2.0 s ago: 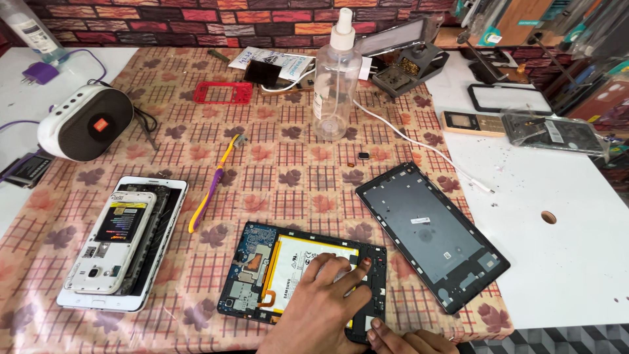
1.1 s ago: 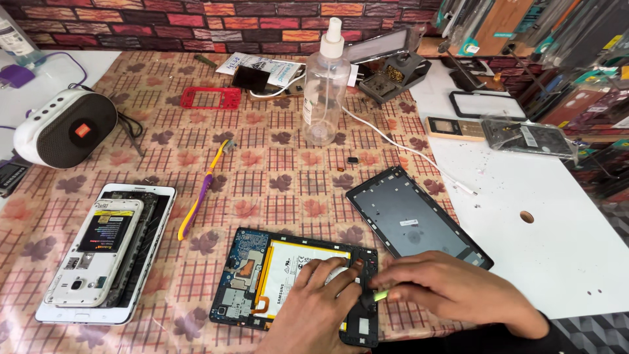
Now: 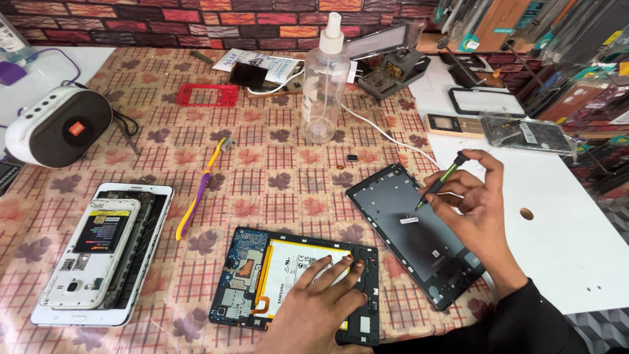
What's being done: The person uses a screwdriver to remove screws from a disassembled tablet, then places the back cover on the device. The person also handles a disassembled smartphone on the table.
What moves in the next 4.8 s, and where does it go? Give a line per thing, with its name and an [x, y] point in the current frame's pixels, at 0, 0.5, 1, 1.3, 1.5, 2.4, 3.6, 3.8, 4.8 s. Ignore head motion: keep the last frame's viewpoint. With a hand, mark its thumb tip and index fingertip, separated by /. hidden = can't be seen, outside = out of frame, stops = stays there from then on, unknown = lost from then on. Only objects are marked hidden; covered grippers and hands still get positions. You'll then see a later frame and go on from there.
black and green precision screwdriver: [441, 180] [438, 183] [403, 211] [406, 211] [403, 214] [398, 226] [395, 230] [393, 232] [401, 224]
left hand: [368, 352]/[354, 300] [370, 352]/[355, 293] [370, 350]/[362, 286] [371, 351]/[362, 286] [370, 353]/[362, 286] [375, 281]/[360, 272] [365, 280]/[359, 276] [365, 280]/[359, 276] [369, 284]/[363, 271]
right hand: [432, 198]/[464, 155] [429, 199]/[463, 155] [398, 224]/[426, 175] [400, 224]/[428, 177] [399, 227]/[426, 179] [397, 240]/[415, 184] [392, 247]/[411, 189] [393, 249]/[413, 194] [394, 241]/[423, 194]

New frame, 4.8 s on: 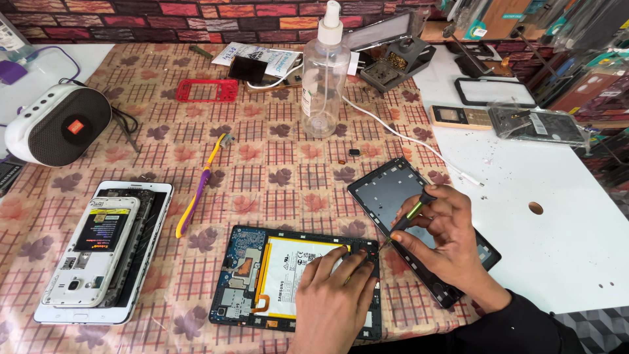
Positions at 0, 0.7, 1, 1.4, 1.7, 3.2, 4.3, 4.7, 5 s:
black and green precision screwdriver: [405, 219] [401, 223] [397, 224] [394, 229] [395, 229] [396, 235] [443, 189] [422, 182] [419, 183]
left hand: [372, 280]/[366, 267] [372, 281]/[366, 265] [371, 281]/[365, 266] [372, 280]/[367, 266] [372, 281]/[367, 268] [366, 352]/[365, 274] [378, 335]/[363, 289] [378, 328]/[362, 283] [378, 328]/[362, 288]
right hand: [398, 236]/[428, 188] [391, 237]/[420, 197] [389, 239]/[413, 209] [393, 241]/[412, 210] [393, 241]/[412, 210] [386, 253]/[406, 217] [432, 202]/[474, 164] [415, 196]/[455, 163] [412, 196]/[451, 163]

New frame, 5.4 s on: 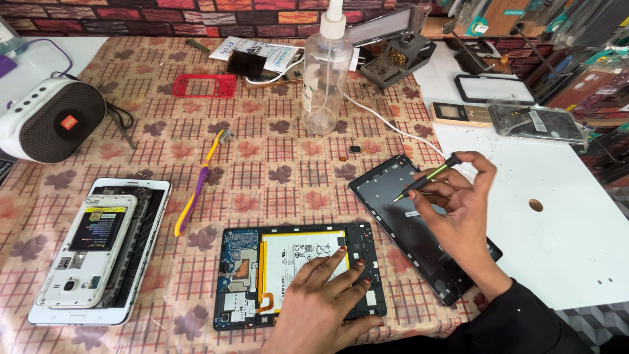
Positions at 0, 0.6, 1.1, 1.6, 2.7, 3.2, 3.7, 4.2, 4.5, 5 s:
black and green precision screwdriver: [424, 181] [426, 181] [429, 183] [421, 256] [433, 284] [432, 286] [436, 296] [435, 294] [432, 293] [406, 297]
left hand: [379, 328]/[361, 289] [378, 326]/[361, 288] [377, 327]/[362, 288] [370, 313]/[365, 289] [362, 312]/[367, 303] [360, 329]/[368, 318] [364, 331]/[364, 317] [359, 332]/[366, 313] [358, 331]/[365, 312] [344, 301]/[351, 279]
right hand: [416, 194]/[456, 159] [417, 194]/[457, 157] [424, 198]/[466, 158] [420, 270]/[453, 218] [423, 294]/[476, 259] [422, 296]/[473, 262] [426, 304]/[486, 273] [425, 302]/[483, 275] [422, 302]/[479, 273] [397, 316]/[426, 282]

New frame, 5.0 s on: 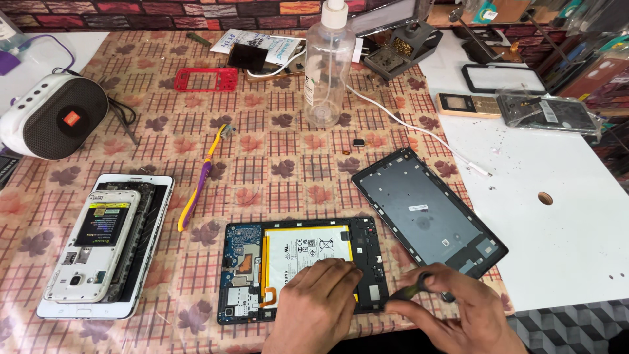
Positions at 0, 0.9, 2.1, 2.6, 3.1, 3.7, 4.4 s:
black and green precision screwdriver: [410, 291] [422, 304] [414, 299] [475, 199] [461, 179] [446, 176] [403, 251]
right hand: [401, 309]/[431, 275] [401, 316]/[429, 290] [407, 313]/[443, 292] [468, 213]/[529, 190] [452, 194]/[501, 166] [440, 185]/[483, 157] [401, 261]/[428, 206]

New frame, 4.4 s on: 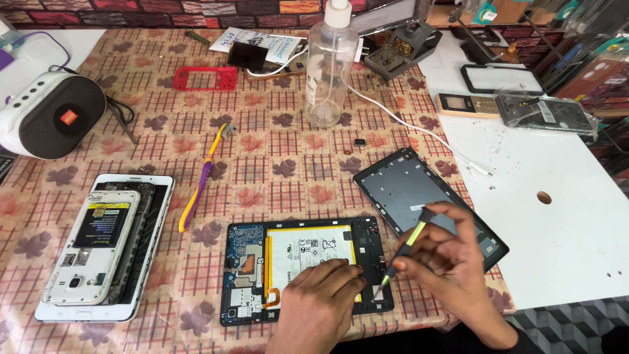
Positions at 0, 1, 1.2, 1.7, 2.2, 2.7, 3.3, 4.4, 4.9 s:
black and green precision screwdriver: [404, 251] [393, 254] [395, 254] [396, 255] [398, 259] [402, 262] [400, 263] [419, 294] [420, 291]
left hand: [351, 291]/[359, 283] [353, 290]/[360, 282] [353, 290]/[359, 282] [353, 292]/[359, 283] [353, 293]/[359, 283] [353, 292]/[359, 284] [356, 308]/[360, 297] [357, 312]/[359, 306] [359, 311]/[360, 305]
right hand: [402, 260]/[428, 206] [390, 269]/[414, 214] [392, 268]/[417, 213] [393, 270]/[420, 215] [394, 276]/[422, 222] [396, 278]/[426, 226] [395, 280]/[425, 230] [414, 302]/[470, 275] [415, 300]/[471, 274]

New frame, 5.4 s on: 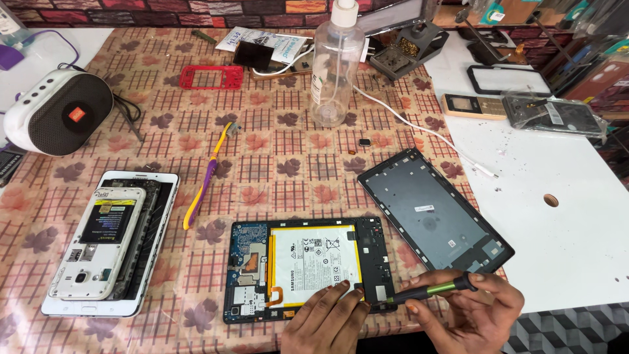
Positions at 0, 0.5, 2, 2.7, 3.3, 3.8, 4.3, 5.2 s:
black and green precision screwdriver: [423, 292] [423, 289] [402, 294] [395, 317] [398, 305] [402, 293] [400, 305] [404, 297]
right hand: [416, 302]/[474, 275] [417, 298]/[471, 267] [397, 313]/[430, 282] [381, 326]/[406, 306] [388, 326]/[414, 296] [384, 313]/[434, 277] [413, 319]/[424, 290] [387, 314]/[429, 286]

